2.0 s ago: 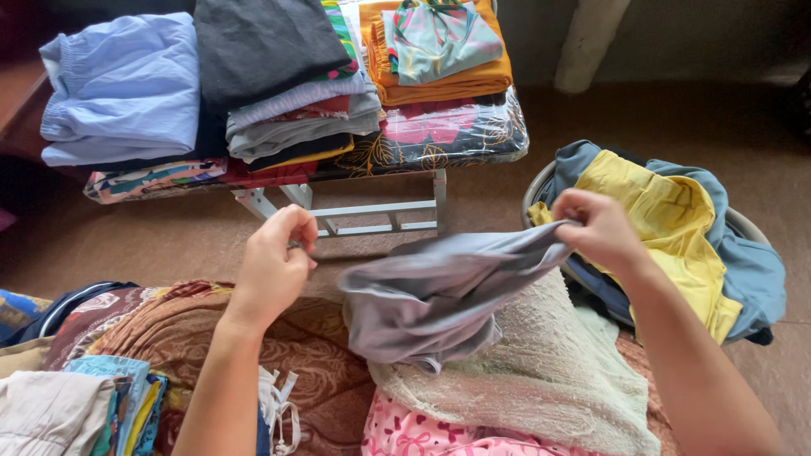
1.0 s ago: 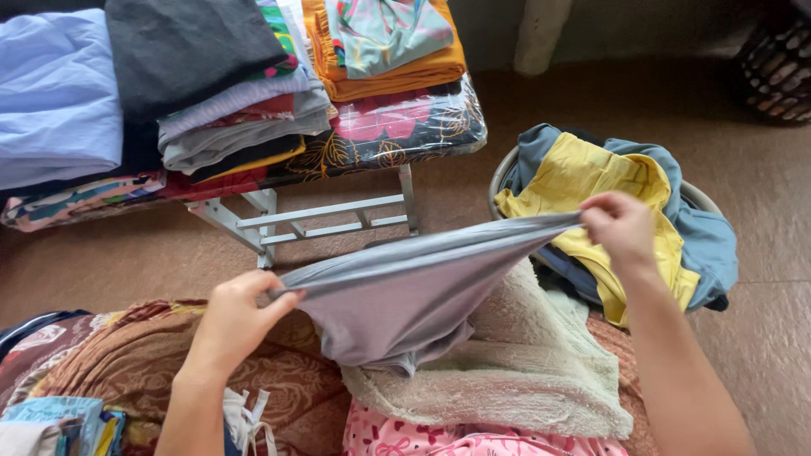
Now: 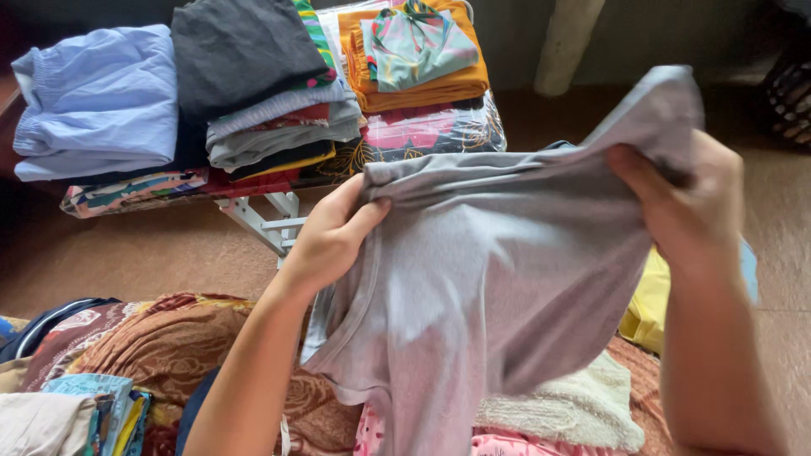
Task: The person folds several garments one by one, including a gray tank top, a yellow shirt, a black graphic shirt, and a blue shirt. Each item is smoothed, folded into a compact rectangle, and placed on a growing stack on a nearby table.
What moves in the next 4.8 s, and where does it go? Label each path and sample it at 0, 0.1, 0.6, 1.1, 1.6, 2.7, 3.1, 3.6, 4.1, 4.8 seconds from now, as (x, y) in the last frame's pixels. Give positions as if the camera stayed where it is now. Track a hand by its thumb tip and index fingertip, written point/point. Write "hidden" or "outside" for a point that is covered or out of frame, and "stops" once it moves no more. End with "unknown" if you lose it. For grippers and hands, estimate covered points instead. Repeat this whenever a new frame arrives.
gray tank top: (488, 266) (491, 283) (458, 312) (425, 300) (461, 301) (473, 284) (475, 223) (507, 279) (483, 301) (458, 300)
left hand: (384, 207)/(393, 186) (401, 207)/(390, 184) (386, 330)/(376, 303) (294, 232)/(294, 244) (373, 352)/(366, 335) (422, 330)/(422, 321) (382, 176)/(378, 168) (388, 298)/(400, 287) (422, 248)/(421, 255) (335, 308)/(338, 291)
right hand: (616, 160)/(630, 162) (577, 164)/(597, 146) (488, 292)/(489, 257) (456, 332)/(432, 284) (532, 321)/(555, 281) (595, 345)/(589, 335) (616, 158)/(614, 145) (639, 289)/(624, 279) (560, 255)/(564, 249) (456, 307)/(453, 269)

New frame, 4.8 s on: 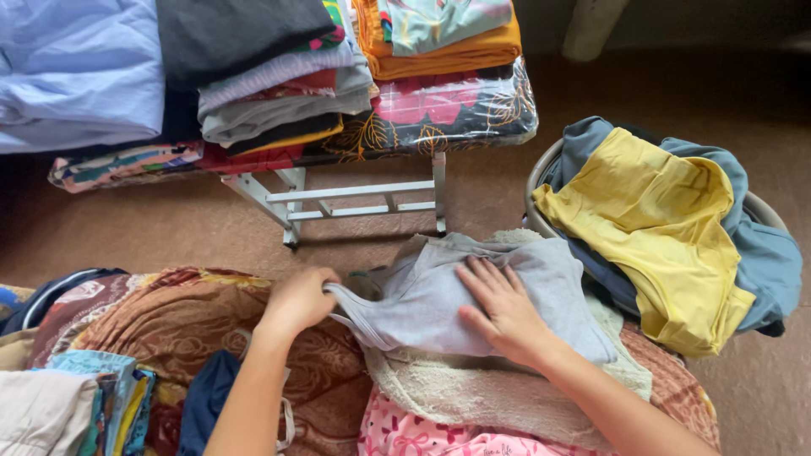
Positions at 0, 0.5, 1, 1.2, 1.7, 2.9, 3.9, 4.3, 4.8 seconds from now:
gray tank top: (466, 298) (486, 304) (496, 297) (502, 304) (495, 300) (426, 289) (435, 242) (437, 268) outside
left hand: (335, 301)/(339, 281) (442, 221)/(437, 221) (448, 225)/(434, 225) (469, 245)/(470, 235) (499, 317)/(495, 267) (454, 321)/(456, 296) (410, 249)/(401, 229) (373, 254)/(403, 230) (412, 92)/(378, 21)
right hand: (464, 306)/(462, 265) (524, 258)/(535, 253) (572, 263)/(580, 264) (564, 268)/(578, 267) (565, 311)/(564, 302) (484, 316)/(485, 257) (485, 240)/(468, 226) (503, 259)/(485, 246) (509, 13)/outside

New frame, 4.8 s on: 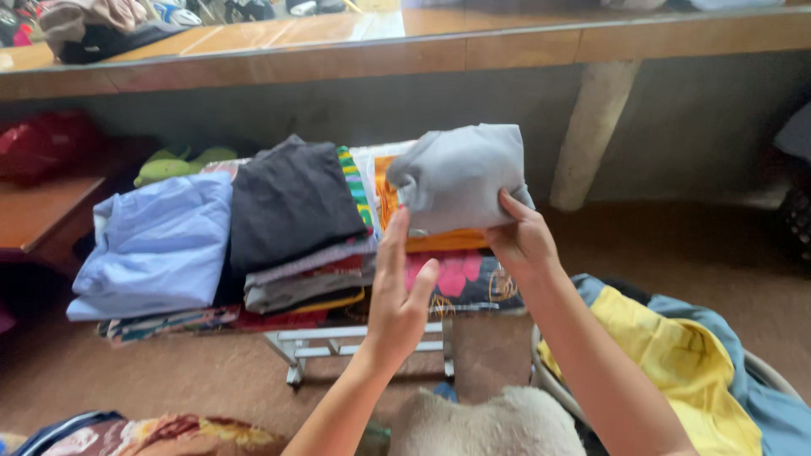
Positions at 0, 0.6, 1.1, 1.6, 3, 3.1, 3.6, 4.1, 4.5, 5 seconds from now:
gray tank top: (463, 177) (452, 187) (439, 185) stops
yellow shirt: (665, 367) (665, 367) (665, 367) (665, 367) (630, 360) (635, 360) (614, 418) (445, 427) (410, 418) (492, 451)
left hand: (429, 267)/(402, 214) (455, 204)/(445, 181) (454, 215)/(421, 195) (654, 348)/(641, 296) (594, 405)/(581, 371) (604, 395)/(585, 367) (605, 363)/(628, 363) (401, 434)/(421, 409) (284, 380)/(284, 361) (362, 411)/(344, 374)
right hand: (506, 193)/(495, 177) (476, 202)/(494, 164) (461, 226)/(481, 198) (618, 334)/(646, 297) (627, 398)/(630, 395) (645, 381)/(646, 378) (666, 411)/(649, 398) (571, 427)/(541, 363) (571, 409)/(572, 399) outside

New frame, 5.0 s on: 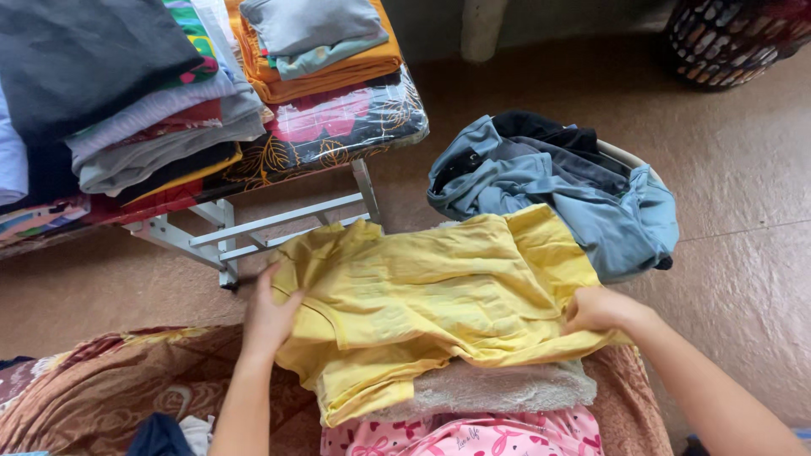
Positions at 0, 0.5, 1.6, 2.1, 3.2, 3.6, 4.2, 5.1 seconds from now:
yellow shirt: (431, 298) (441, 297) (399, 299) (425, 282) (435, 330) (434, 310) (422, 306) (420, 265)
left hand: (302, 293)/(276, 265) (271, 302)/(266, 297) (219, 309)/(217, 302) (271, 291)/(261, 281) (290, 344)/(298, 276) (252, 285)/(248, 286) (249, 298)/(258, 294) (278, 355)/(295, 351)
right hand: (564, 332)/(568, 318) (551, 223)/(570, 206) (578, 250)/(573, 248) (545, 254)/(540, 243) (471, 252)/(458, 225) (543, 211)/(558, 202) (548, 215)/(551, 217) (539, 210)/(559, 171)

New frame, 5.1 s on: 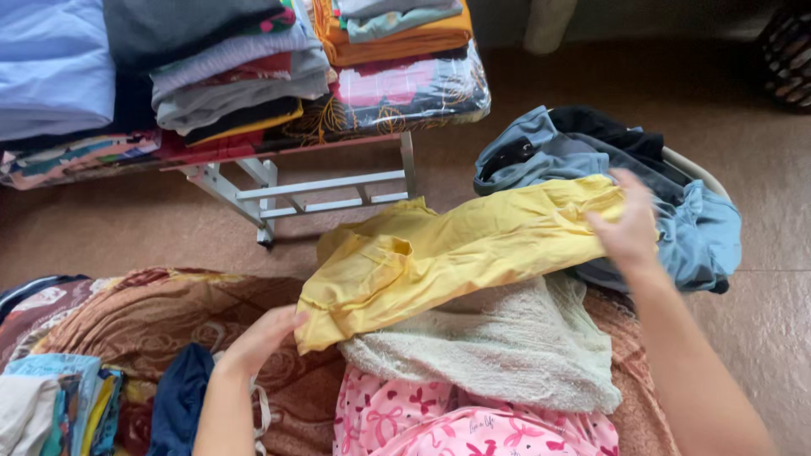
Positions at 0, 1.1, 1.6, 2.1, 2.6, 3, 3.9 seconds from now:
yellow shirt: (456, 253) (460, 256) (457, 256) (485, 245) (476, 249) (477, 255) (489, 249)
left hand: (308, 319)/(324, 318) (313, 297)/(310, 300) (425, 249)/(416, 230) (502, 263)/(487, 266) (506, 267)/(483, 268) (504, 264)/(483, 267) (347, 280)/(338, 258)
right hand: (589, 214)/(616, 176) (481, 277)/(497, 267) (604, 208)/(612, 205) (673, 230)/(671, 229) (615, 254)/(617, 248) (630, 232)/(637, 226) (391, 281)/(388, 253)

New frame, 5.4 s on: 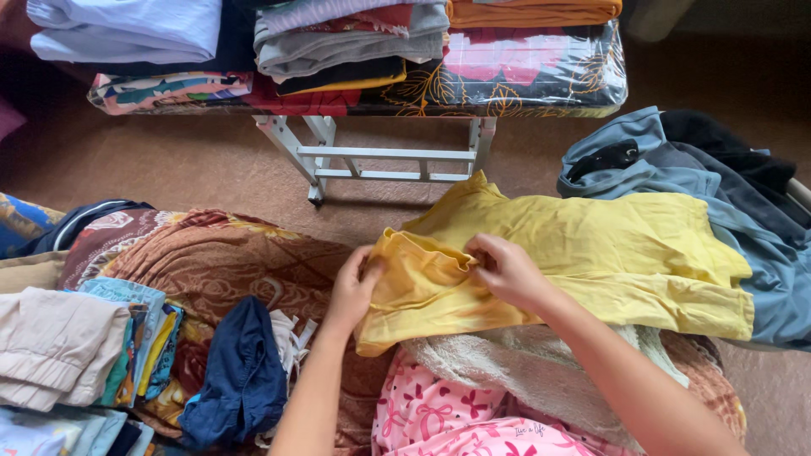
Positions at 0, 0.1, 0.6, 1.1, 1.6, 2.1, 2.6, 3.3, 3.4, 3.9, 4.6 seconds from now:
yellow shirt: (545, 263) (547, 260) (550, 263) (535, 270) (542, 265) (552, 273) (545, 273) (555, 274) (550, 273) (524, 277) (551, 273)
left hand: (382, 264)/(381, 251) (383, 278)/(383, 261) (372, 277)/(383, 276) (392, 217)/(390, 207) (423, 205)/(430, 185) (384, 295)/(380, 290) (373, 230)/(358, 232) (400, 334)/(401, 315) (415, 278)/(411, 273) (528, 222)/(530, 204) (525, 225)/(524, 218)
right hand: (472, 272)/(468, 254) (469, 276)/(459, 255) (465, 302)/(468, 296) (488, 209)/(495, 201) (482, 209)/(481, 185) (493, 277)/(487, 253) (478, 210)/(482, 219) (511, 291)/(498, 279) (534, 270)/(521, 259) (631, 180)/(634, 188) (728, 202)/(728, 190)

